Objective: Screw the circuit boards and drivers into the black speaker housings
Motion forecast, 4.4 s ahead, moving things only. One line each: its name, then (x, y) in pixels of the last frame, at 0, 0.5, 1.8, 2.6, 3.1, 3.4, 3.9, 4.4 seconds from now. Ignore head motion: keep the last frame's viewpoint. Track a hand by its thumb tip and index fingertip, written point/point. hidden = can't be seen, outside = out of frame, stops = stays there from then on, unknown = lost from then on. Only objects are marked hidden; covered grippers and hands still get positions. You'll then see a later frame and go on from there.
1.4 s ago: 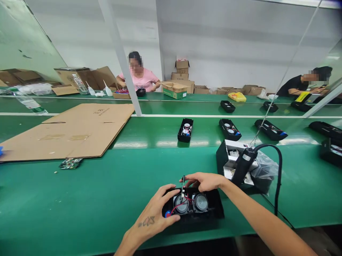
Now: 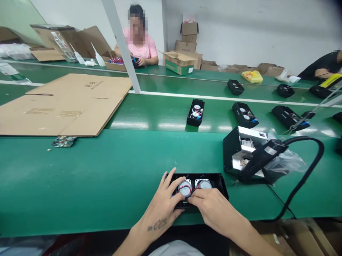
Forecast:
black speaker housing with two drivers: (198, 190) (198, 191) (200, 183) (197, 189) (199, 183) stops
black electric screwdriver: (262, 159) (262, 159) (262, 159) (305, 169) (298, 153) (311, 175) (289, 193) (278, 190)
left hand: (176, 204)/(183, 199) (179, 207)/(186, 204) (186, 202)/(184, 195) (186, 207)/(180, 203) (190, 201)/(187, 197) stops
right hand: (200, 202)/(189, 206) (201, 211)/(188, 210) (194, 192)/(187, 184) (266, 166)/(281, 162) (262, 150)/(275, 149) (274, 175)/(280, 159) (237, 188)/(247, 175) (234, 185)/(244, 177)

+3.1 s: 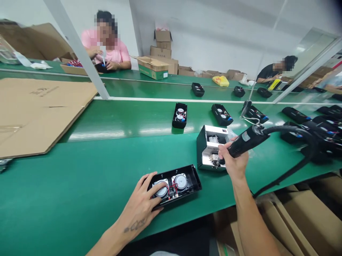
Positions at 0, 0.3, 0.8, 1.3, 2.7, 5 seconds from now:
black electric screwdriver: (243, 143) (245, 160) (226, 179) (222, 177) (254, 148) hidden
left hand: (164, 207)/(159, 204) (164, 208)/(161, 204) (163, 208)/(159, 205) (164, 209)/(160, 205) (165, 207)/(161, 204) (166, 203)/(166, 201)
right hand: (218, 145)/(228, 143) (222, 165)/(227, 151) (193, 183)/(200, 169) (192, 182)/(200, 171) (232, 143)/(245, 142) unknown

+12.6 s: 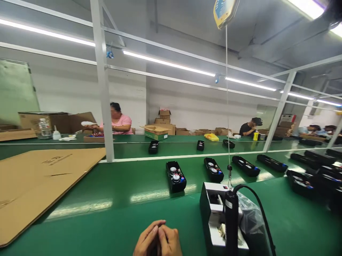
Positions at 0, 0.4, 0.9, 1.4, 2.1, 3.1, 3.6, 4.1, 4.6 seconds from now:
left hand: (157, 227)/(165, 224) (158, 229)/(165, 225) (159, 228)/(167, 225) (158, 227)/(165, 225) (158, 227)/(166, 225) (158, 226)/(161, 241) (162, 232)/(162, 239) unknown
right hand: (161, 227)/(156, 246) (161, 228)/(158, 249) (161, 227)/(158, 251) (161, 227)/(159, 250) (161, 228)/(160, 251) (158, 238)/outside (170, 221)/(169, 242) (159, 233)/(159, 247) (160, 235)/(164, 251)

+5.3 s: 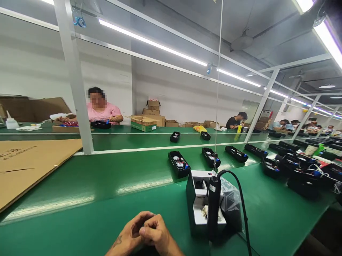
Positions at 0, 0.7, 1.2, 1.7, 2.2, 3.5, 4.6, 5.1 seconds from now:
left hand: (149, 234)/(152, 217) (149, 241)/(150, 224) (151, 238)/(151, 221) (151, 241)/(145, 228) (147, 243)/(144, 228) (147, 242)/(141, 228) (149, 234)/(141, 229) (150, 235)/(141, 228)
right hand: (138, 232)/(148, 242) (132, 240)/(147, 244) (134, 239)/(149, 242) (134, 236)/(150, 241) (138, 236)/(152, 240) (134, 239)/(148, 244) (140, 231)/(150, 240) (142, 230)/(152, 242)

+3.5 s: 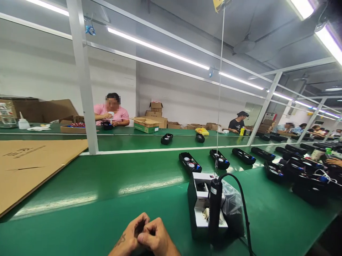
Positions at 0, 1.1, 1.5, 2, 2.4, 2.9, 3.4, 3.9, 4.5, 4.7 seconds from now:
small green circuit board: hidden hidden hidden hidden hidden hidden (127, 235) (139, 255) outside outside
left hand: (149, 242)/(143, 228) (151, 233)/(144, 228) (153, 235)/(143, 228) (160, 236)/(153, 225) outside/(112, 229) outside outside outside outside outside
right hand: (137, 238)/(150, 244) (143, 230)/(152, 239) (145, 229)/(154, 241) (148, 227)/(157, 238) unknown

